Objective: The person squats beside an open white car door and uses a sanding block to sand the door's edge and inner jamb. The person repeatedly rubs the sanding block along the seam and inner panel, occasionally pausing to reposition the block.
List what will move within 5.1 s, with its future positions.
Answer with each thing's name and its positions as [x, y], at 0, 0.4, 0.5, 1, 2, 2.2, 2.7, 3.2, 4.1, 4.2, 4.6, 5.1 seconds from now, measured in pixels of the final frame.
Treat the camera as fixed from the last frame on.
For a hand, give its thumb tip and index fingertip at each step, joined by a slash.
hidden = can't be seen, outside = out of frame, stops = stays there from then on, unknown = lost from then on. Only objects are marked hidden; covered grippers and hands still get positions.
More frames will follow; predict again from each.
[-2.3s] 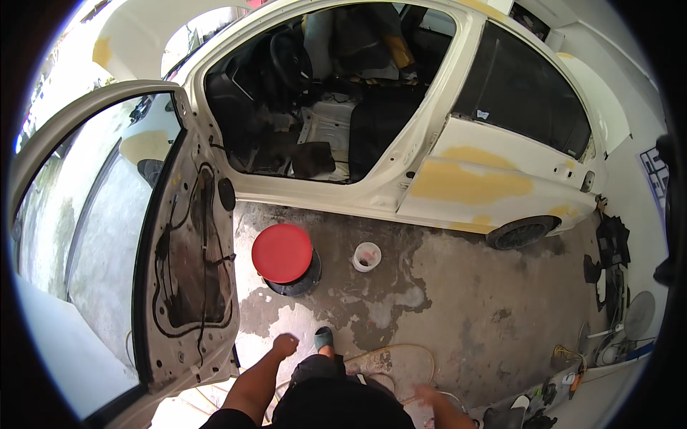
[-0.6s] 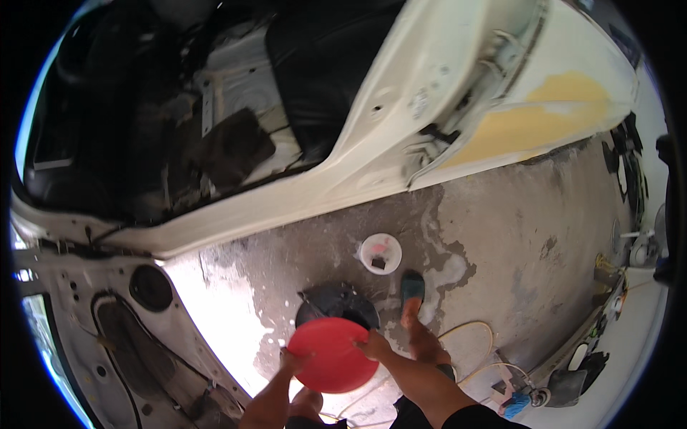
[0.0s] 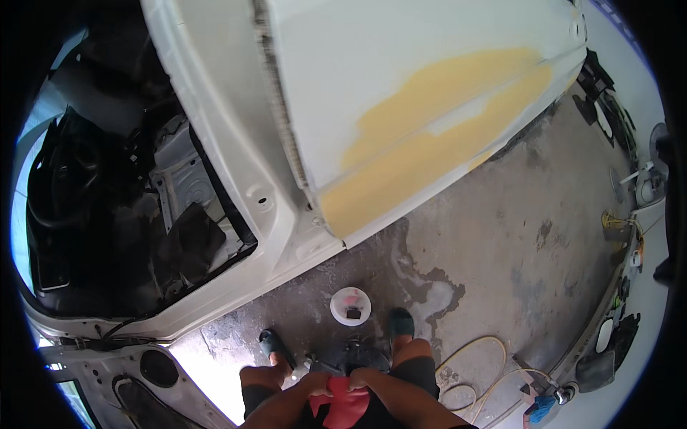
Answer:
red-topped rolling stool: [343, 401] [334, 369] [337, 364] hidden hidden hidden hidden hidden hidden hidden hidden hidden
left hand: [333, 397]/[332, 376] [317, 375]/[329, 363] [315, 364]/[327, 355] [329, 351]/[333, 345] [326, 345]/[330, 342] unknown
right hand: [347, 394]/[352, 383] [344, 373]/[350, 369] [344, 367]/[349, 364] [339, 357]/[340, 348] [329, 360]/[333, 349] [329, 359]/[332, 347] [326, 361]/[328, 350] [330, 357]/[329, 347] [332, 357]/[330, 347] [334, 357]/[332, 348] [339, 263]/[344, 241] [286, 61]/outside

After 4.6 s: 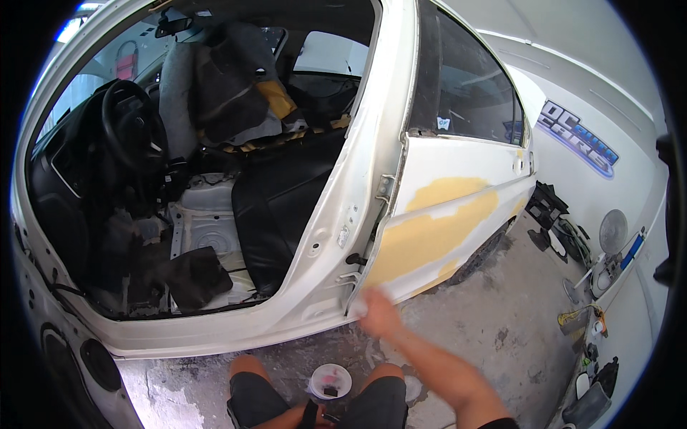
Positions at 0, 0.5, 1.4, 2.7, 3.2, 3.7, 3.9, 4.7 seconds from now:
left hand: [324, 419]/[326, 415] [331, 410]/[331, 408] [320, 351]/[323, 346] unknown
right hand: [356, 320]/[362, 304] [388, 169]/[417, 140] [390, 180]/[402, 143] [392, 170]/[404, 138] [389, 173]/[408, 145] stops

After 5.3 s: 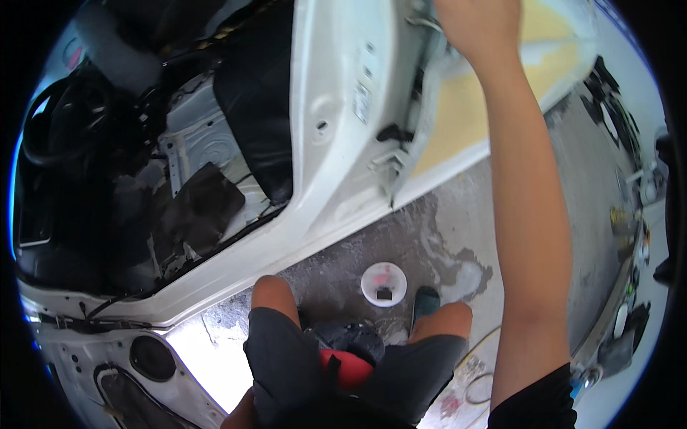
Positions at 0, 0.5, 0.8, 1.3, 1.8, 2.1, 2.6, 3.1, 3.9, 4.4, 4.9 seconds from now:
red-topped rolling stool: [348, 368] [332, 366] stops
dark sanding block: [384, 294] [384, 294] [382, 292] [379, 290] [369, 248] [374, 242] [376, 195] [390, 182] stops
left hand: [273, 363]/[275, 365] [237, 268]/[240, 264] [266, 196]/[263, 184] [273, 188]/[268, 167] [280, 177]/[276, 158] [284, 176]/[278, 157] [289, 173]/[280, 154] unknown
right hand: outside [425, 59]/[468, 5] [369, 285]/[371, 275] [370, 296]/[373, 291] [369, 245]/[370, 244] [374, 232]/[375, 232] [377, 184]/[374, 187] [386, 173]/[386, 177] [385, 176]/[382, 184] [387, 176]/[383, 183] [389, 171]/[382, 185]

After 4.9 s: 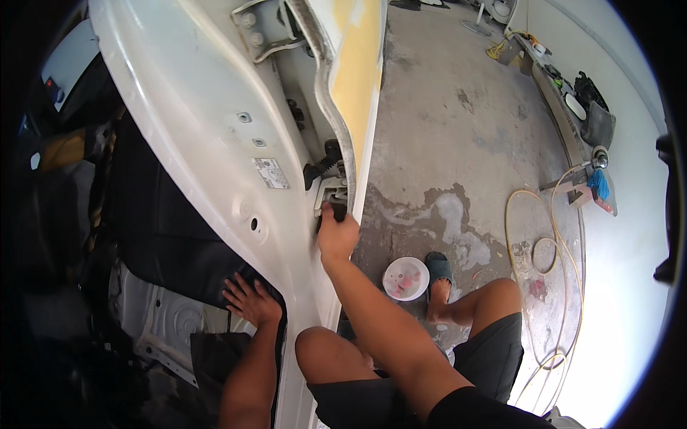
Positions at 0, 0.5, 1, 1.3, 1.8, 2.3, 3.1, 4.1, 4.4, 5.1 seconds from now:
dark sanding block: [335, 212] [337, 203] [336, 199] [335, 197] [332, 201] [399, 280] [408, 283] [301, 224] [297, 225] [242, 151]
right hand: [327, 203]/[331, 218] [329, 194]/[333, 204] [328, 193]/[335, 203] [330, 189]/[333, 202] [327, 191]/[336, 204] [399, 278]/[402, 269] [409, 284]/[411, 282] [283, 231]/[282, 206] [275, 213]/[272, 186] [285, 235]/[283, 212]

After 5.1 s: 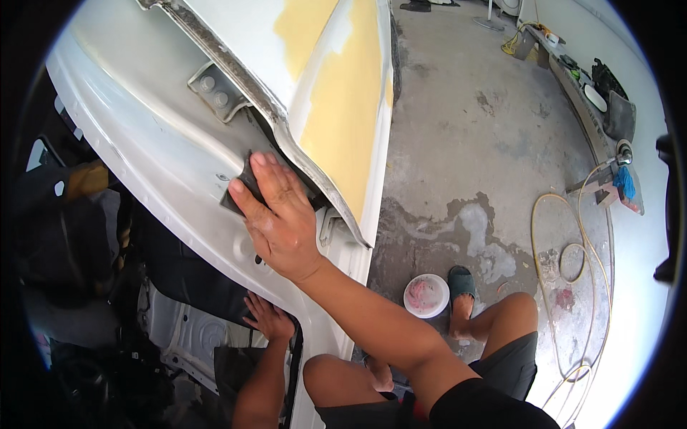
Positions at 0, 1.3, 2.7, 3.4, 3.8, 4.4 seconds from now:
dark sanding block: [249, 184] [278, 230] [230, 189] [297, 223] [256, 199] [302, 228]
right hand: [296, 262]/[290, 242] [270, 241]/[270, 210] [250, 236]/[236, 194] [265, 230]/[260, 188] [268, 228]/[255, 189] [278, 240]/[278, 199]

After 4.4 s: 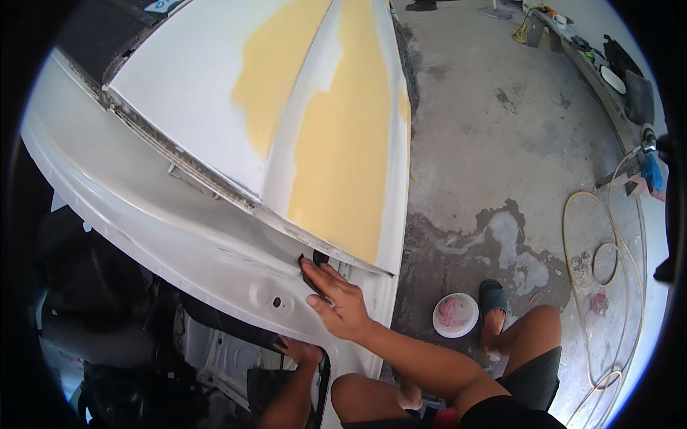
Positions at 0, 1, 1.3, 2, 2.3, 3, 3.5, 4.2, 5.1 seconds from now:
dark sanding block: [313, 276] [309, 273] [306, 262] [304, 239] [291, 228] [269, 207] [253, 195] [305, 219] [463, 312]
right hand: [291, 288]/[287, 250] [292, 292]/[286, 254] [284, 288]/[296, 240] [275, 265]/[301, 215] [259, 250]/[283, 202] [227, 244]/[279, 193] [217, 246]/[271, 192] [305, 230]/[313, 217] [460, 318]/[463, 307]

